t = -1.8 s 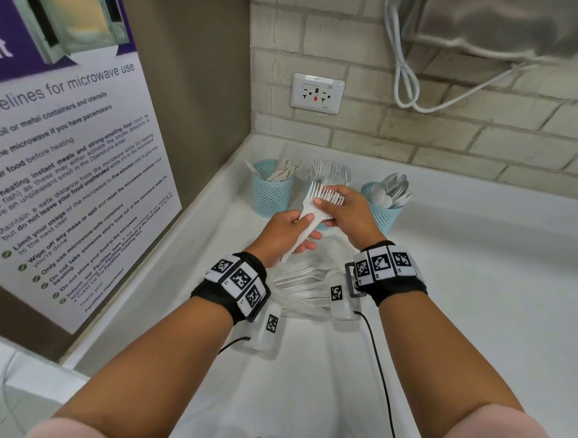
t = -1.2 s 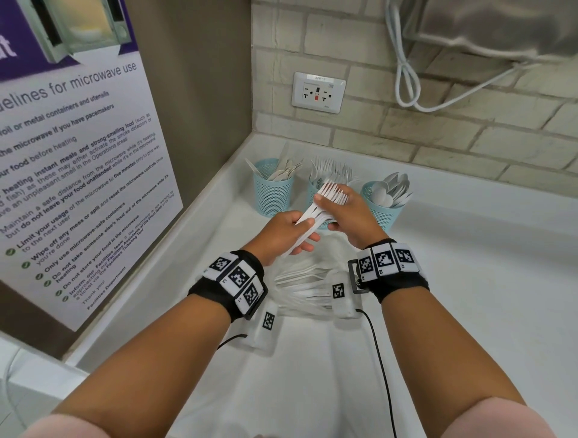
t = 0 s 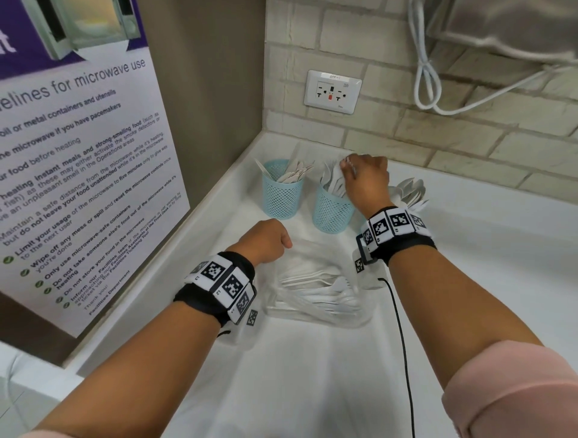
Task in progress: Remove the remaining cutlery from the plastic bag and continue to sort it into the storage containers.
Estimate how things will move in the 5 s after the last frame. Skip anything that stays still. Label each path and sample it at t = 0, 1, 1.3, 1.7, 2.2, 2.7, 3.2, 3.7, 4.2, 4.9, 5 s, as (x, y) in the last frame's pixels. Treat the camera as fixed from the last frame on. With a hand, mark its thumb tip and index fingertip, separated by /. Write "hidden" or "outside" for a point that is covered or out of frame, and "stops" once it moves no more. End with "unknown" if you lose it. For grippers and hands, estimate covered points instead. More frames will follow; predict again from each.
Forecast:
bunch of white plastic forks: hidden hidden hidden (318, 270) (312, 264) (315, 251) (315, 230) (314, 236) (319, 227) (386, 143) (376, 153)
left hand: (273, 244)/(290, 242) (322, 290)/(314, 273) (315, 286)/(301, 271) (313, 280)/(303, 269) (305, 282)/(300, 276) (319, 258)/(318, 262) (329, 232)/(326, 235) (317, 221)/(319, 226) (324, 225)/(322, 224) (312, 217)/(327, 221) (312, 219)/(328, 221)
right hand: (345, 162)/(347, 163) (351, 283)/(332, 248) (351, 281)/(324, 236) (352, 269)/(323, 236) (355, 261)/(326, 239) (347, 265)/(340, 241) (318, 220)/(321, 218) (324, 218)/(326, 199) (332, 212)/(326, 207) (407, 122)/(409, 116) (391, 134)/(391, 130)

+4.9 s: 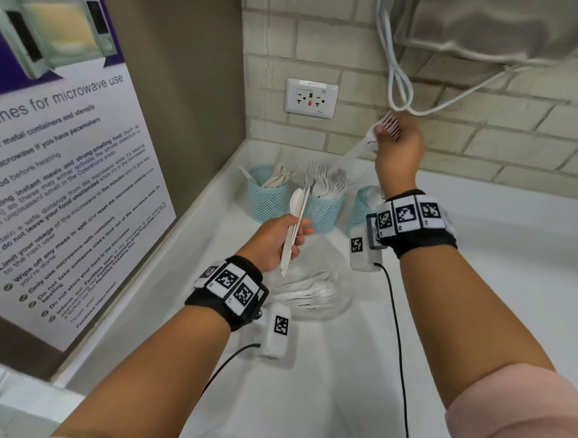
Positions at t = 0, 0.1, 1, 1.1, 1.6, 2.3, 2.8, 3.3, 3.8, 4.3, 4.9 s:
bunch of white plastic forks: (363, 144) (355, 155) hidden hidden hidden hidden hidden hidden hidden hidden hidden
white plastic knives: (295, 228) (296, 228) (297, 226) (298, 226) (301, 229) (303, 174) (274, 171) hidden hidden hidden hidden
white plastic spoon: (292, 224) (292, 224) (292, 221) (293, 219) (287, 219) (259, 208) (250, 208) (274, 210) (408, 160) (373, 193) hidden
left hand: (297, 220)/(311, 222) (298, 222)/(312, 222) (305, 218)/(312, 218) (306, 218)/(314, 218) (297, 218)/(308, 216) (272, 206)/(280, 203) (243, 195)/(264, 200) (274, 190)/(294, 203) (313, 279)/(304, 265) (311, 297)/(301, 277) (307, 298)/(297, 280)
right hand: (381, 124)/(383, 118) (368, 136)/(367, 132) (308, 182)/(319, 180) (302, 193)/(311, 195) (307, 200)/(318, 198) (322, 147)/(327, 140) (278, 145)/(281, 151) (269, 165)/(269, 163) (446, 123)/(439, 126) (374, 184)/(372, 193) (313, 230)/(316, 234)

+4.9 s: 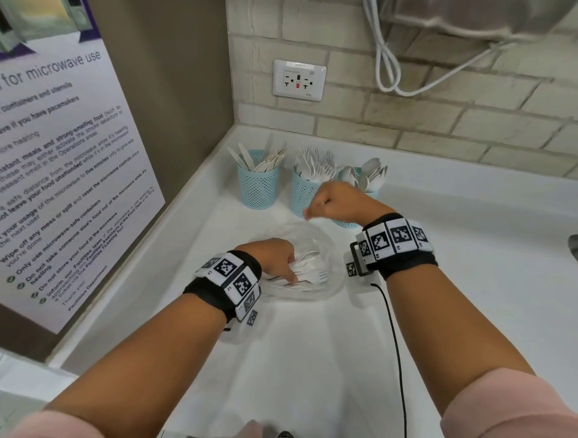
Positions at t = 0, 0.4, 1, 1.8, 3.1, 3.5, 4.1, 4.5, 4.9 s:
bunch of white plastic forks: hidden (302, 263) (302, 251) (300, 223) (317, 161) hidden hidden hidden hidden
bunch of white plastic spoons: hidden hidden (300, 244) (292, 214) (284, 200) (289, 200) (290, 207) (287, 202) (284, 210)
left hand: (299, 278)/(289, 262) (296, 271)/(288, 261) (294, 249)/(279, 258) (294, 204)/(304, 214) (283, 192)/(295, 194) (291, 188)/(300, 192) (289, 193)/(300, 199) (289, 191)/(298, 202) (287, 187)/(303, 206)
right hand: (303, 212)/(307, 216) (319, 251)/(302, 234) (337, 241)/(318, 234) (302, 203)/(303, 194) (324, 152)/(321, 139) (291, 178)/(303, 161) (290, 183)/(295, 167) (290, 181)/(294, 166) (283, 182)/(285, 167)

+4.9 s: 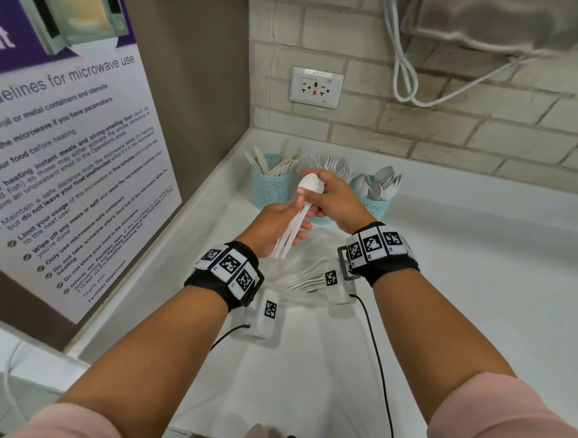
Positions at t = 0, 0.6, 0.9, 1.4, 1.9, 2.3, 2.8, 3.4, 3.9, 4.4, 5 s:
clear plastic bag: (305, 275) (305, 275) (305, 275) (305, 275) (305, 275) (305, 275) (320, 272) (318, 274) (314, 274) (307, 274) (302, 275)
bunch of white plastic spoons: (297, 215) (359, 164) (403, 158) (372, 181) (365, 182) hidden hidden hidden hidden hidden hidden
white plastic knives: hidden hidden hidden hidden hidden hidden hidden hidden (309, 263) (299, 252) (301, 235)
white plastic fork and spoon bunch: hidden hidden hidden hidden hidden hidden hidden hidden hidden (316, 247) (310, 232)
left hand: (302, 192)/(316, 212) (305, 210)/(312, 223) (320, 256)/(314, 256) (314, 285)/(311, 261) (312, 287)/(310, 261) (316, 289)/(310, 262) (319, 282)/(309, 262) (312, 279)/(300, 271) (315, 273)/(295, 264) (313, 255)/(303, 256) (310, 224)/(317, 225)
right hand: (297, 187)/(300, 172) (373, 138)/(384, 127) (425, 135)/(433, 123) (366, 166)/(376, 158) (363, 166)/(371, 164) (365, 165)/(363, 157) (334, 255)/(320, 242) (341, 252)/(322, 241) (348, 253)/(323, 243) (335, 248)/(323, 223) (322, 216)/(322, 195)

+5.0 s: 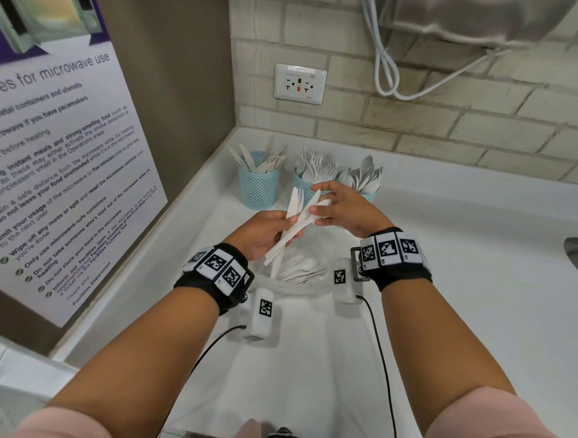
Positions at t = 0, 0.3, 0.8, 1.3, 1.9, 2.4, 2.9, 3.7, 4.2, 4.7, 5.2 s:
white plastic knives: (289, 230) (288, 229) (282, 208) (289, 203) (294, 178) (281, 128) (265, 162) hidden hidden hidden hidden
white plastic fork and spoon bunch: (298, 228) (296, 227) (288, 217) (284, 205) (279, 191) (241, 176) (245, 182) (287, 202) (314, 198) (363, 129) (312, 166)
left hand: (298, 219)/(304, 220) (297, 212)/(303, 216) (285, 201)/(290, 205) (299, 208)/(296, 213) (285, 200)/(286, 205) (245, 178)/(252, 182) (247, 185)/(256, 187) (281, 193)/(295, 198) (300, 206)/(313, 213) (309, 254)/(304, 250) (301, 284)/(299, 257)
right hand: (309, 210)/(309, 190) (309, 205)/(306, 189) (298, 187)/(300, 181) (287, 191)/(302, 182) (302, 152)/(307, 149) (294, 93)/(297, 89) (261, 144)/(261, 151) (295, 188)/(288, 169) (326, 175)/(324, 165) (388, 113)/(386, 103) (324, 156)/(318, 157)

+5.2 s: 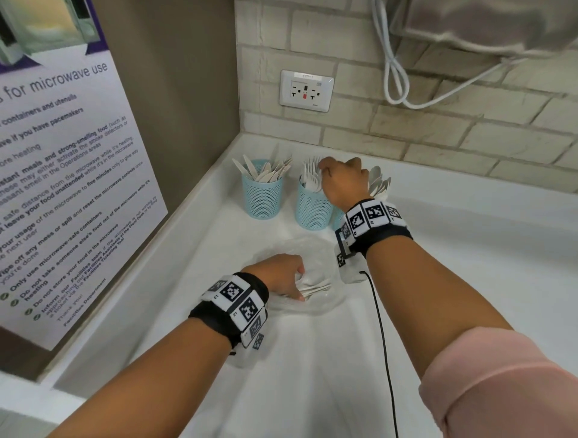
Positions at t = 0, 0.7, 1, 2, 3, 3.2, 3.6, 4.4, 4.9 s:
clear plastic bag: (307, 280) (306, 282) (305, 286) (300, 292) stops
bunch of white plastic spoons: hidden hidden (310, 267) (295, 250) (299, 239) (301, 240) (303, 241) (334, 216) (314, 216)
white plastic spoon and knife bunch: hidden hidden (303, 264) (287, 242) (294, 236) (292, 238) (292, 239) (285, 240) (296, 235)
left hand: (304, 299)/(303, 270) (312, 300)/(301, 283) (307, 283)/(294, 283) (303, 243)/(306, 243) (309, 226)/(311, 229) (307, 229)/(311, 233) (308, 231)/(314, 235) (301, 229)/(308, 236) (305, 232)/(311, 239)
right hand: (330, 166)/(324, 166) (325, 262)/(318, 257) (338, 261)/(318, 251) (316, 232)/(314, 224) (331, 208)/(319, 200) (316, 203)/(314, 201) (312, 212)/(310, 195) (371, 190)/(373, 188) (301, 199)/(312, 207)

